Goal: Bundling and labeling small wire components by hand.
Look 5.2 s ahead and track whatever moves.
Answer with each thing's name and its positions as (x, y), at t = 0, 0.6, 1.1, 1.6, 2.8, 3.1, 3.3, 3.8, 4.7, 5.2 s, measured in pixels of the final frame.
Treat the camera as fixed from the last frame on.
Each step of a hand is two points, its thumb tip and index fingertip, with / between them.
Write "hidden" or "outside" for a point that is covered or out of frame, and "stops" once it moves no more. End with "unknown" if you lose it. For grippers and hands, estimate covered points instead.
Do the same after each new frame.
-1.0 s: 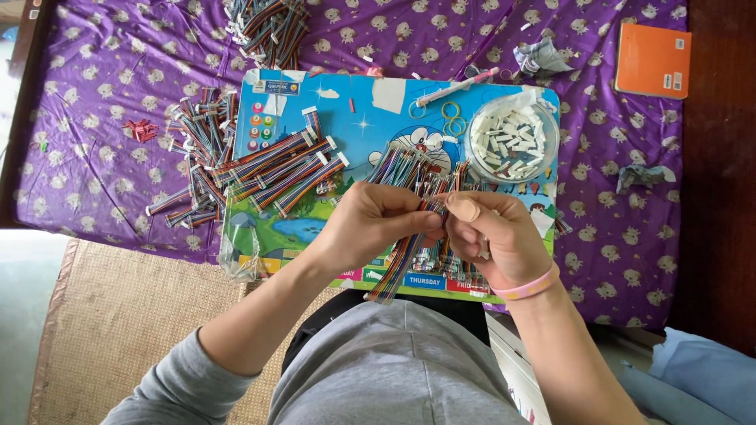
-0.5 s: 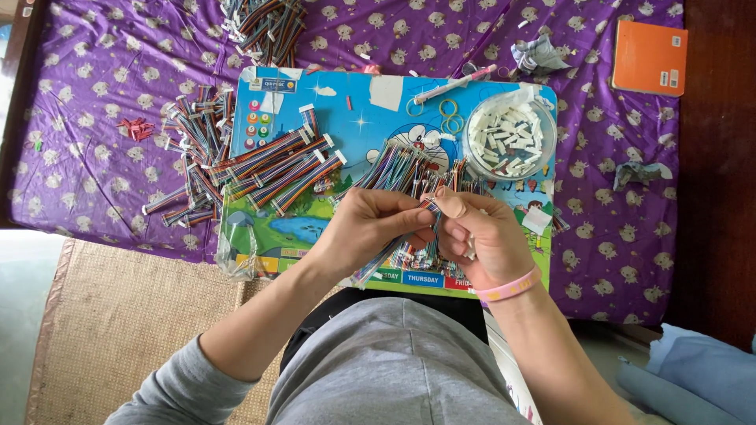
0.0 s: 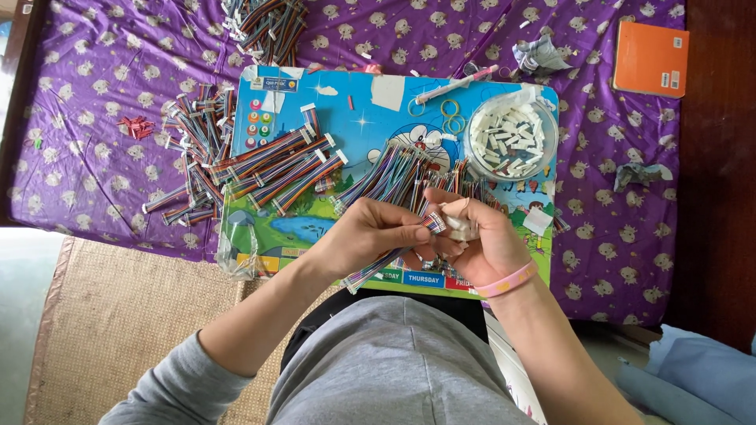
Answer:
multicolored ribbon cable: (387, 255) (387, 251) (380, 256) (382, 252) (357, 244) (357, 244) (356, 242) (353, 249) (370, 223) (278, 148)
handful of white plastic connectors: (461, 229) (450, 240) (450, 237) (454, 243) (477, 244) (475, 244) (478, 243) (474, 241) (465, 238) (479, 223)
left hand: (427, 239)/(434, 241) (428, 229)/(434, 235) (423, 247)/(427, 251) (426, 241)/(429, 246) (414, 241)/(414, 248) (415, 241)/(413, 249) (416, 240)/(415, 250) (416, 231)/(414, 252) (413, 218)/(404, 239) (378, 204)/(368, 195)
right hand: (447, 210)/(427, 192) (430, 209)/(416, 208) (422, 216)/(414, 220) (435, 232)/(419, 213) (442, 237)/(430, 220) (437, 236)/(429, 227) (438, 236)/(431, 229) (435, 233)/(432, 224) (431, 224)/(428, 213) (477, 183)/(454, 195)

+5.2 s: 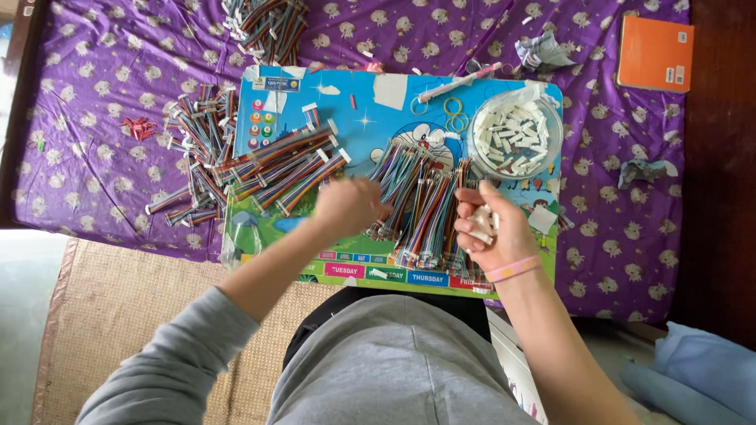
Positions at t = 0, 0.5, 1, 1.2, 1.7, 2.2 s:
multicolored ribbon cable: hidden (408, 190) (423, 169) (441, 162) (413, 176) (415, 231)
handful of white plastic connectors: (483, 224) (431, 250) (463, 263) hidden hidden hidden
left hand: (381, 206)/(371, 196) (404, 201)/(378, 224) (431, 204)/(425, 214) (441, 223)/(439, 237) (427, 174)/(435, 185) (461, 193)/(457, 203)
right hand: (481, 184)/(458, 196) (412, 219)/(403, 232) (441, 222)/(428, 244) (439, 235)/(430, 235) (424, 248)/(423, 256) (465, 168)/(449, 177)

